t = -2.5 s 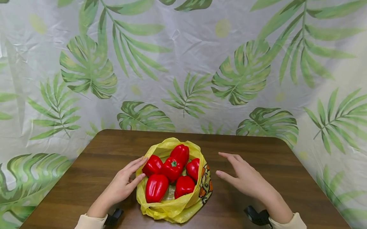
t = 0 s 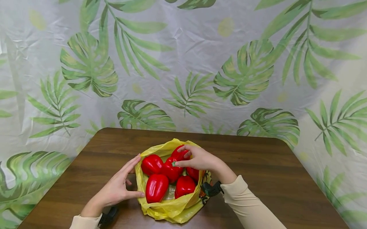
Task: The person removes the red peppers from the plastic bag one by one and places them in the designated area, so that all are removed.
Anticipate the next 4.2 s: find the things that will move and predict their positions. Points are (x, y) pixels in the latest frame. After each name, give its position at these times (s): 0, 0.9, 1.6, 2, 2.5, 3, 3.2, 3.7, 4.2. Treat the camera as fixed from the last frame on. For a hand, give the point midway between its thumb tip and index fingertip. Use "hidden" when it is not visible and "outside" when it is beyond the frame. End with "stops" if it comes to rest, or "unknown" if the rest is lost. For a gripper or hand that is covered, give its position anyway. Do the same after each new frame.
red bell pepper: (173, 169) (173, 169) (171, 170) (170, 169) (170, 167) (171, 160) (174, 157) (182, 154) (197, 150)
right hand: (180, 157) (176, 163) (174, 164) (173, 164) (174, 160) (174, 151) (176, 148) (187, 141) (200, 138)

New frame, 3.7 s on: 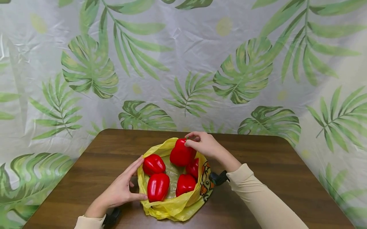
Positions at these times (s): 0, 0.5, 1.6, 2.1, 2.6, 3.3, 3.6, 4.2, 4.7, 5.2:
red bell pepper: (182, 153) (198, 149) (220, 148) (227, 153) (229, 155) stops
right hand: (187, 140) (201, 138) (223, 137) (230, 142) (232, 144) stops

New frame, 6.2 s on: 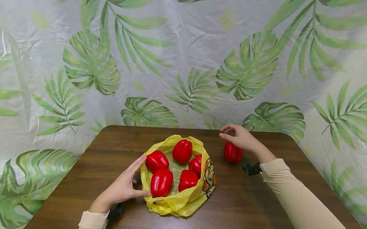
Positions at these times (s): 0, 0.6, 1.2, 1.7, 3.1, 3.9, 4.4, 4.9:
red bell pepper: (182, 151) (182, 151) (182, 151) (182, 151) (180, 155) (178, 158) stops
right hand: (221, 134) (203, 137) (188, 142) (182, 146) (185, 153) (186, 155) (181, 155) (178, 156)

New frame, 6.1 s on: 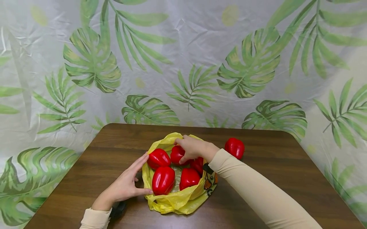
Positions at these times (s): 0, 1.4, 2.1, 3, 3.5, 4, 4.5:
red bell pepper: (181, 156) (181, 153) (190, 145) (215, 140) (229, 141) (240, 141) (253, 143)
right hand: (179, 154) (180, 150) (188, 141) (215, 135) (230, 134) (242, 134) (255, 136)

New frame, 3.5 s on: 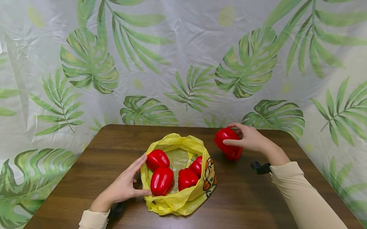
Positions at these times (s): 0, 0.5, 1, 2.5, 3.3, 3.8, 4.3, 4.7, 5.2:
red bell pepper: (227, 141) (238, 141) (251, 142) (255, 151) stops
right hand: (228, 134) (240, 134) (253, 135) (258, 145) (256, 145) (258, 145) (261, 139) (258, 133) (241, 132)

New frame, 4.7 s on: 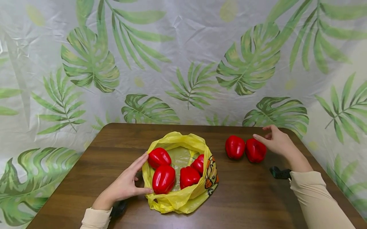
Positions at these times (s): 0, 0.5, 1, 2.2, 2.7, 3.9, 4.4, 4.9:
right hand: (261, 131) (243, 130) (226, 130) (185, 135) (177, 140) (167, 153) (164, 155) (164, 155)

